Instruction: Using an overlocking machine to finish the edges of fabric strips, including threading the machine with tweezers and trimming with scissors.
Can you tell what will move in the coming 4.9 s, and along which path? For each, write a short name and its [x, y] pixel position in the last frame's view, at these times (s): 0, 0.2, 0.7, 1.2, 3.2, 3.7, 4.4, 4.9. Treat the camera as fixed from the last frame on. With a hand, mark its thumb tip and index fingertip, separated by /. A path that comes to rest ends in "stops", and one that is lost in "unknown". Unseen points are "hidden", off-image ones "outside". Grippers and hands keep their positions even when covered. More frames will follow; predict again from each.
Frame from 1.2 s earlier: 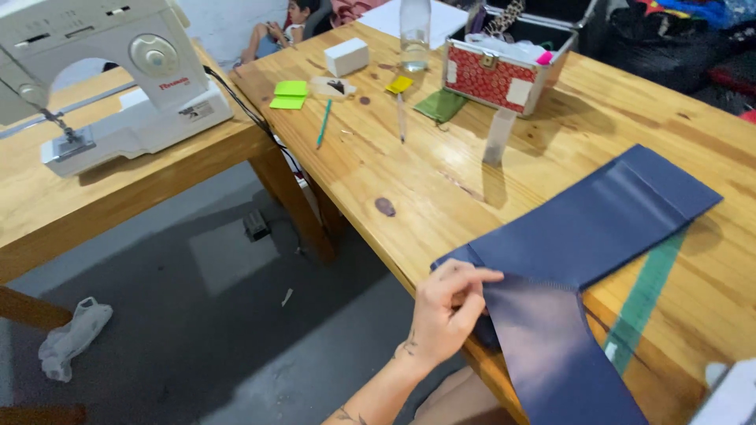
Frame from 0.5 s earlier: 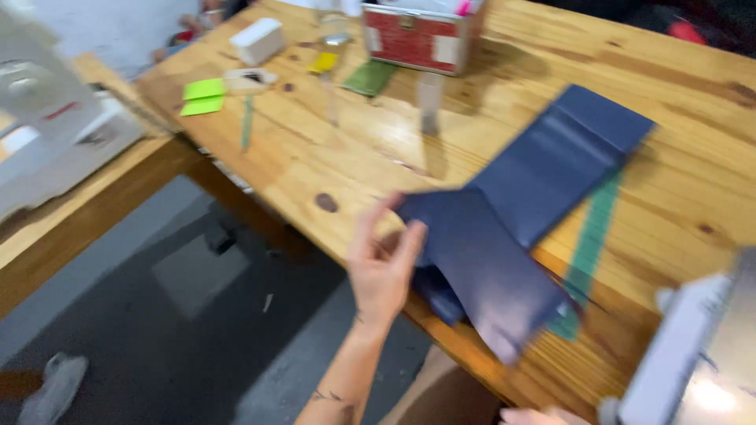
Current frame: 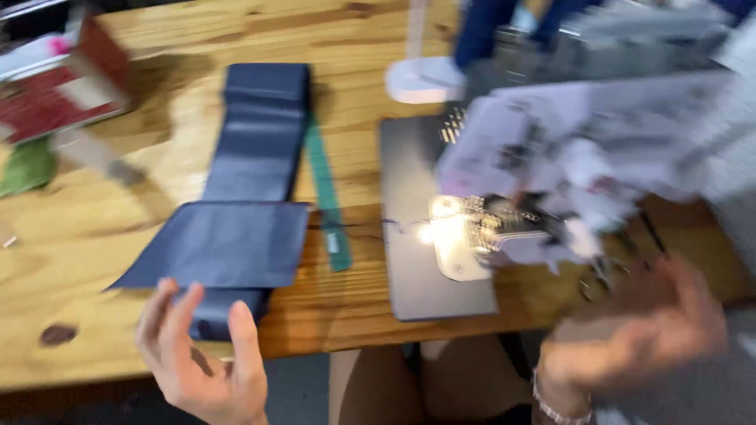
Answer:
small navy fabric piece: [224, 246] [224, 246] [224, 246] [224, 246] [224, 246] [169, 189] outside outside
left hand: [233, 301]/[196, 288] [337, 310]/[323, 296] [377, 310]/[370, 295] [439, 338]/[418, 288] [147, 250]/[150, 234] [140, 219]/[136, 223] outside outside
right hand: [639, 342]/[668, 297] [648, 294]/[642, 223] [675, 251]/[619, 188] [685, 233]/[614, 171] [274, 363]/[291, 391] outside outside outside

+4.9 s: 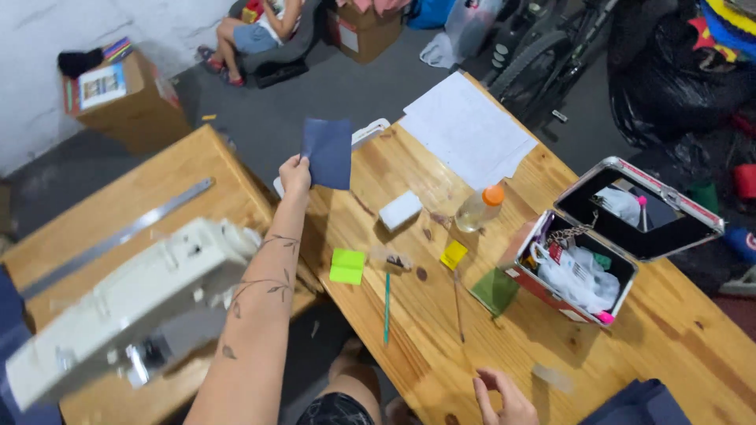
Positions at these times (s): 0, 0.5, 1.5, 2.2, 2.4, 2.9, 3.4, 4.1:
small navy fabric piece: [328, 153] [351, 129] hidden hidden hidden hidden hidden hidden
long folded navy fabric strips: [638, 408] [638, 408] [638, 408] [638, 408] [638, 408] [638, 408] [638, 408] outside
left hand: [306, 159]/[309, 163] [347, 145]/[346, 144] outside outside outside outside outside outside
right hand: [479, 379]/[479, 375] [411, 333]/[413, 326] outside outside outside [661, 402]/outside [651, 386]/outside [651, 412]/outside

